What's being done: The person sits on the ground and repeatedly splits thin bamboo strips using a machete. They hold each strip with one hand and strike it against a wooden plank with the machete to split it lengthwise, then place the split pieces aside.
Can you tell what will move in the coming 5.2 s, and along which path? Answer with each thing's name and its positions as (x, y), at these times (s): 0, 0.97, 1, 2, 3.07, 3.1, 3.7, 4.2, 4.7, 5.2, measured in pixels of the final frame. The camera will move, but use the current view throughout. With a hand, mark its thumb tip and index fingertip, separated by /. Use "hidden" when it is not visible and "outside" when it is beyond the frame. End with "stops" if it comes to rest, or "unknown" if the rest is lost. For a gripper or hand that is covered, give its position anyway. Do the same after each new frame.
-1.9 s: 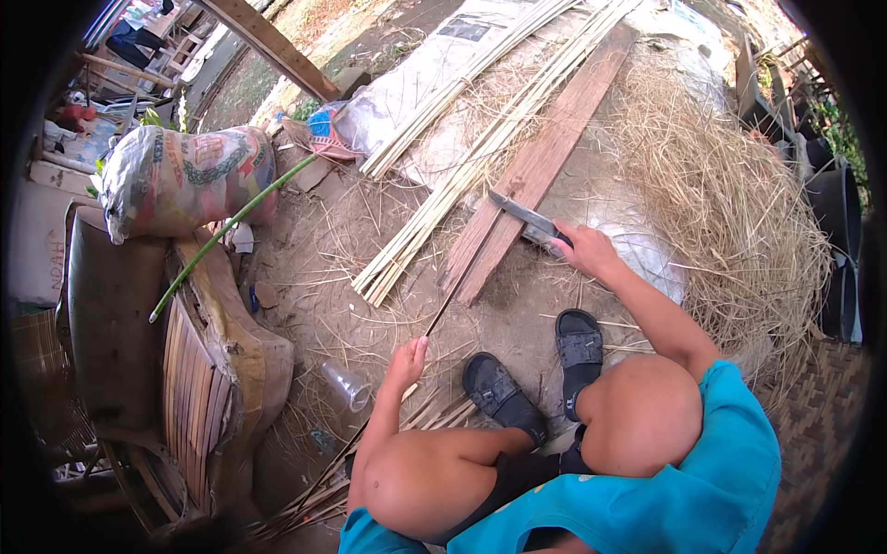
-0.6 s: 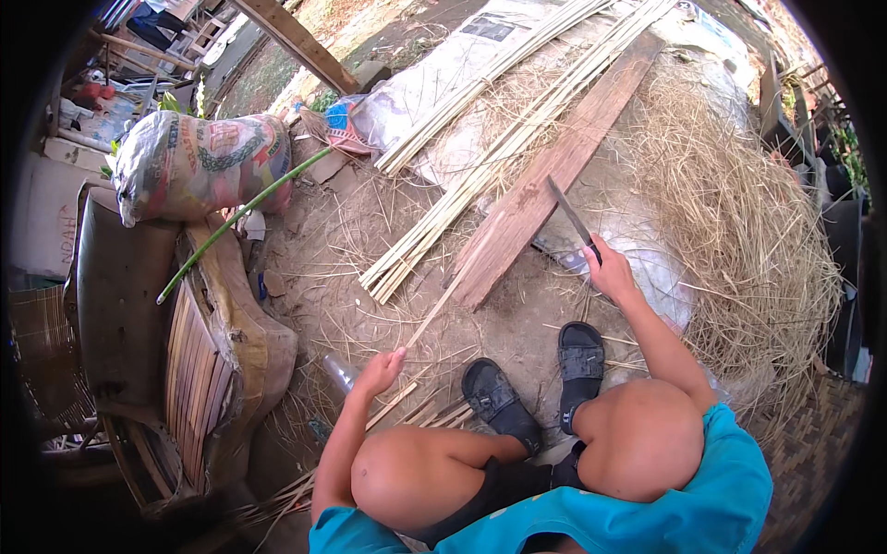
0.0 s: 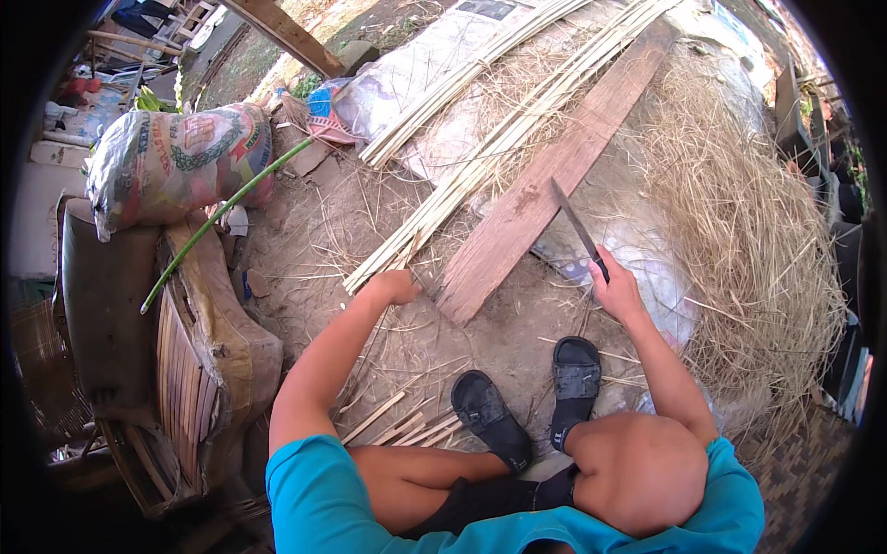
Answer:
machete with black handle: (581, 230) (568, 235) (570, 233) (574, 251) (519, 232) (518, 228) (447, 382) (517, 285) (495, 278) (503, 259)
thin bamboo strip: hidden hidden hidden (439, 37) (566, 153) (570, 154) (562, 157) (542, 156) (538, 170) (527, 198)
left hand: (419, 289)/(402, 281) (387, 327)/(378, 332) (381, 332)/(373, 333) (365, 112)/(353, 117) (564, 169)/(555, 180) (564, 168)/(555, 180) (559, 168)/(549, 179) (521, 199)/(503, 190) (443, 328)/(447, 339) (418, 367)/(411, 371)
right hand: (592, 266)/(599, 245) (579, 268)/(585, 248) (580, 269)/(586, 250) (579, 294)/(591, 281) (521, 310)/(521, 295) (523, 300)/(525, 285) (498, 385)/(493, 368) (513, 311)/(518, 303) (528, 309)/(528, 283) (538, 292)/(539, 269)

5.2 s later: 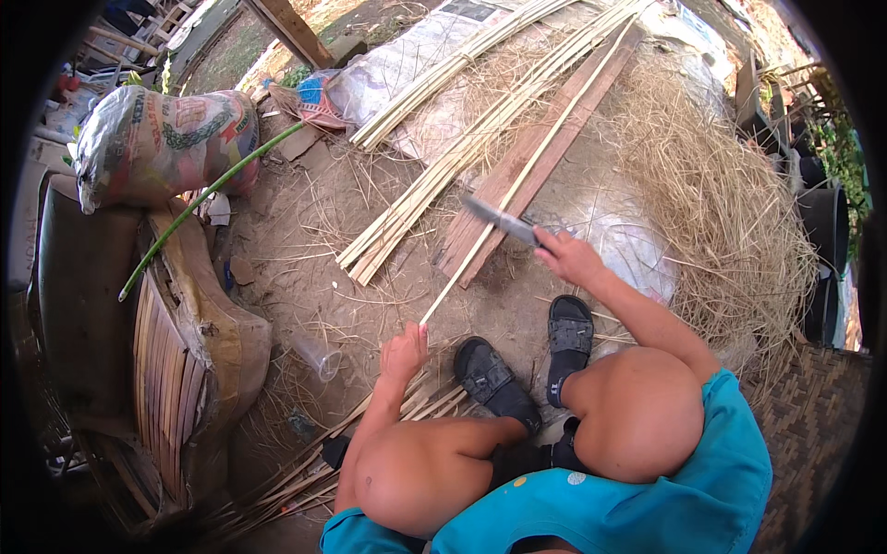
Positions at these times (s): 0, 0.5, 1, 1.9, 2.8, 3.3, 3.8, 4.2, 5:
machete with black handle: (507, 223) (582, 161) (597, 145) (476, 274) (461, 314) (614, 138) (623, 144) (538, 193) (618, 116)
thin bamboo strip: (528, 168) (523, 196) (503, 190) (501, 193) (513, 195) (487, 235) (488, 229) (464, 245) (477, 232)
left hand: (424, 332)/(415, 340) (427, 318)/(425, 337) (412, 346)/(408, 356) (400, 341)/(403, 363) (410, 320)/(404, 337) (365, 368)/(360, 382) (398, 349)/(385, 358) (352, 387)/(353, 414) (398, 352)/(391, 368)
right hand: (541, 252)/(540, 233) (583, 202)/(585, 191) (606, 174)/(608, 171) (531, 248)/(527, 227) (515, 307)/(509, 284) (620, 160)/(625, 158) (614, 174)/(616, 169) (565, 218)/(565, 199) (622, 145)/(624, 143)

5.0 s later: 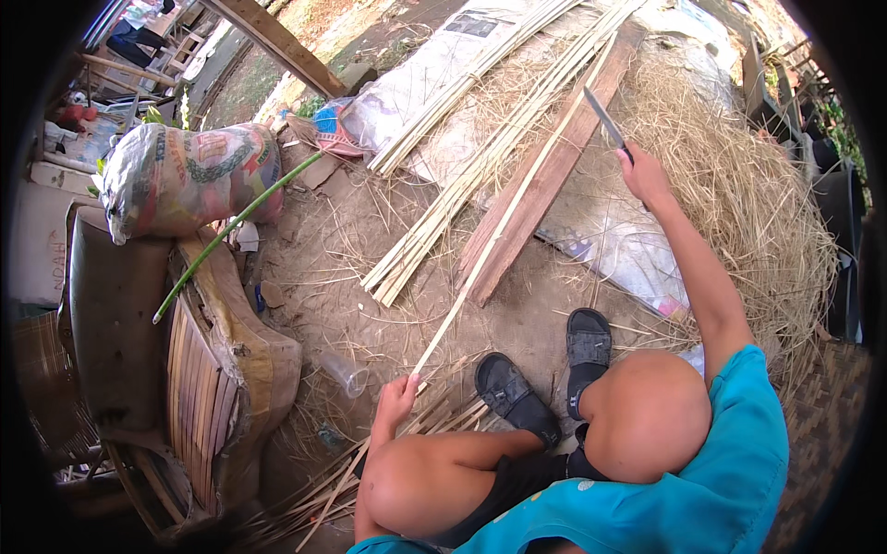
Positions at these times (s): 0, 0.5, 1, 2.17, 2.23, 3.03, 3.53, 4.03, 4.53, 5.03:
machete with black handle: (608, 125) (623, 138) (489, 275) (474, 318) (492, 272) (508, 257) (603, 155) (619, 153) (494, 275) (481, 295)
thin bamboo strip: (485, 255) (494, 258) (473, 262) (473, 278) (469, 290) (474, 279) (466, 293) (462, 305) (453, 307) (449, 325)
left hand: (417, 374)/(412, 390) (431, 350)/(427, 361) (432, 342)/(431, 361) (440, 343)/(436, 358) (436, 350)/(433, 365) (439, 335)/(442, 354) (418, 366)/(419, 378) (429, 353)/(421, 361) (437, 342)/(431, 358) (447, 341)/(437, 349)
right hand: (615, 154)/(619, 151) (619, 168)/(624, 167) (546, 223)/(545, 206) (530, 283)/(525, 261) (547, 259)/(544, 241) (549, 270)/(545, 252) (610, 187)/(614, 180) (617, 179)/(622, 177) (534, 274)/(533, 253) (528, 296)/(525, 273)

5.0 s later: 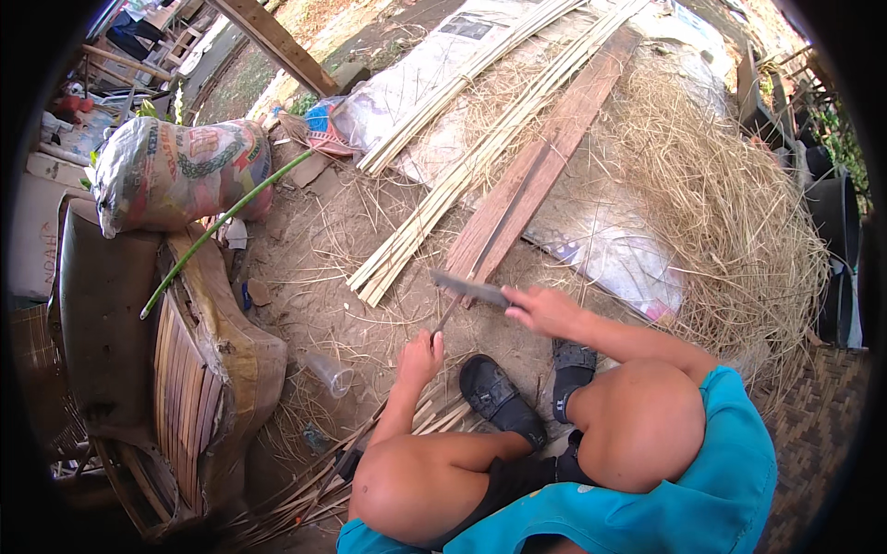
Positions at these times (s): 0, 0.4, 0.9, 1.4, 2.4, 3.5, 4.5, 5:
machete with black handle: (477, 291) (565, 174) (507, 240) (540, 217) (485, 299) (547, 230) (550, 235) (552, 236)
thin bamboo strip: (443, 320) (430, 320) (440, 318) (435, 329) (425, 328) (425, 349) hidden hidden
left hand: (440, 336)/(430, 344) (425, 336)/(421, 348) (435, 314)/(438, 334) (433, 329)/(427, 340) (429, 328)/(421, 337) (426, 350)/(421, 373) (386, 276)/(382, 271) (311, 224)/(296, 223)
right hand: (524, 295)/(522, 271) (581, 212)/(584, 203) (536, 265)/(536, 247) (557, 251)/(559, 232) (539, 292)/(539, 271) (567, 260)/(569, 241) (567, 266)/(570, 246) (566, 269)/(571, 248)

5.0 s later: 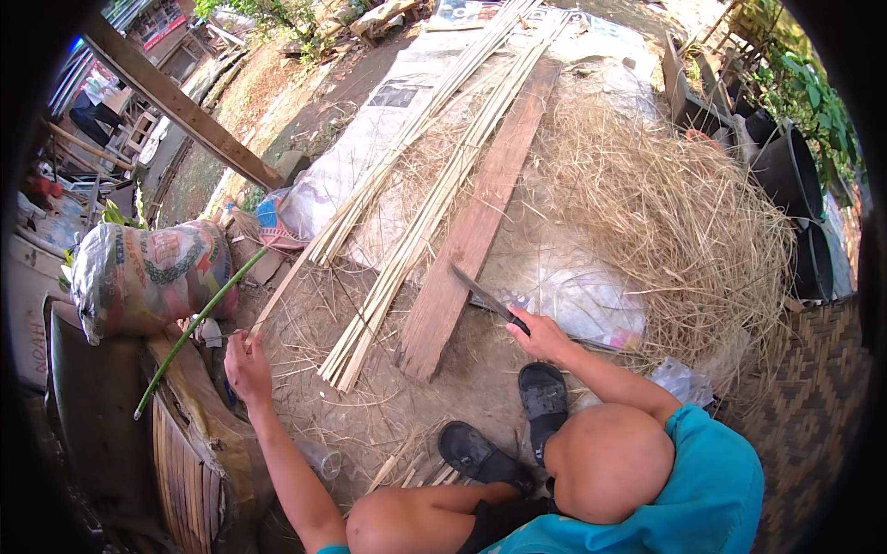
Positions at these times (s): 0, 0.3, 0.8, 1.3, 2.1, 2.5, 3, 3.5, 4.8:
machete with black handle: (491, 301) (491, 301) (478, 335) (452, 315) (428, 329) (441, 436) (424, 394) (459, 300) (438, 369)
thin bamboo strip: (377, 173) (364, 173) (485, 217) (477, 220) (471, 222) (472, 224) (468, 235) (467, 231) (458, 279)
left hand: (264, 336)/(252, 336) (299, 338)/(303, 343) (451, 250)/(439, 257) (475, 232)/(469, 234) (471, 226)/(470, 235) (475, 220)/(472, 230) (475, 240)/(468, 251) (408, 389)/(411, 399) (403, 425)/(398, 435)
right hand: (510, 329)/(512, 306) (497, 336)/(505, 318) (490, 359)/(484, 362) (475, 380)/(473, 370) (452, 390)/(445, 371) (489, 452)/(480, 436) (467, 410)/(464, 403) (500, 301)/(501, 279) (480, 382)/(472, 363)

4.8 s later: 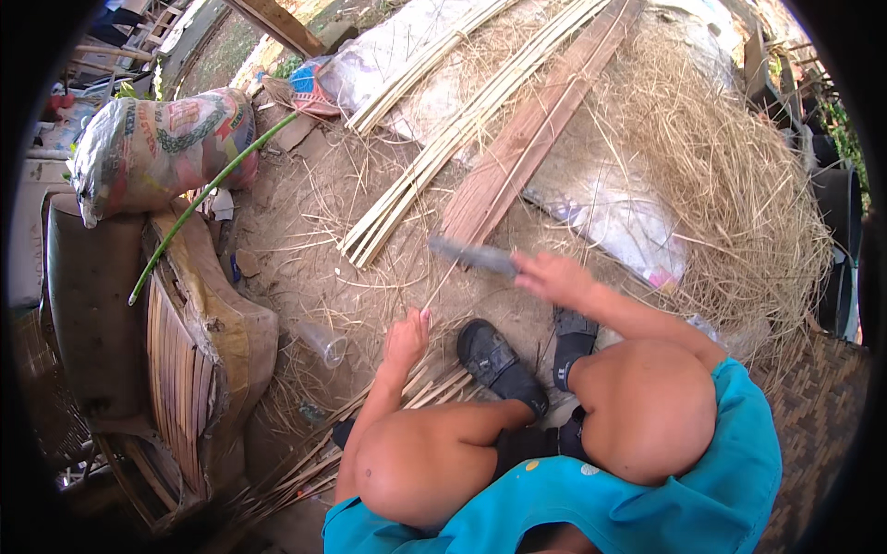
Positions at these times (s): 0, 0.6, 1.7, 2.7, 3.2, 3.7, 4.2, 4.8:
machete with black handle: (480, 256) (597, 118) (583, 132) (540, 171) (529, 173) (500, 188) (513, 204) (532, 167)
thin bamboo strip: (520, 166) (524, 167) (508, 165) (514, 166) (504, 192) (492, 172) (501, 188) (472, 207)
left hand: (426, 312)/(417, 323) (403, 340)/(400, 356) (393, 340)/(388, 350) (401, 327)/(398, 342) (404, 329)/(398, 334) (409, 317)/(406, 329) (410, 321)/(406, 337) (404, 331)/(395, 341)
right hand: (523, 281)/(518, 258) (587, 164)/(593, 159) (596, 161)/(598, 160) (548, 221)/(549, 203) (555, 207)/(559, 189) (530, 217)/(529, 197) (550, 228)/(549, 209) (559, 198)/(559, 182)

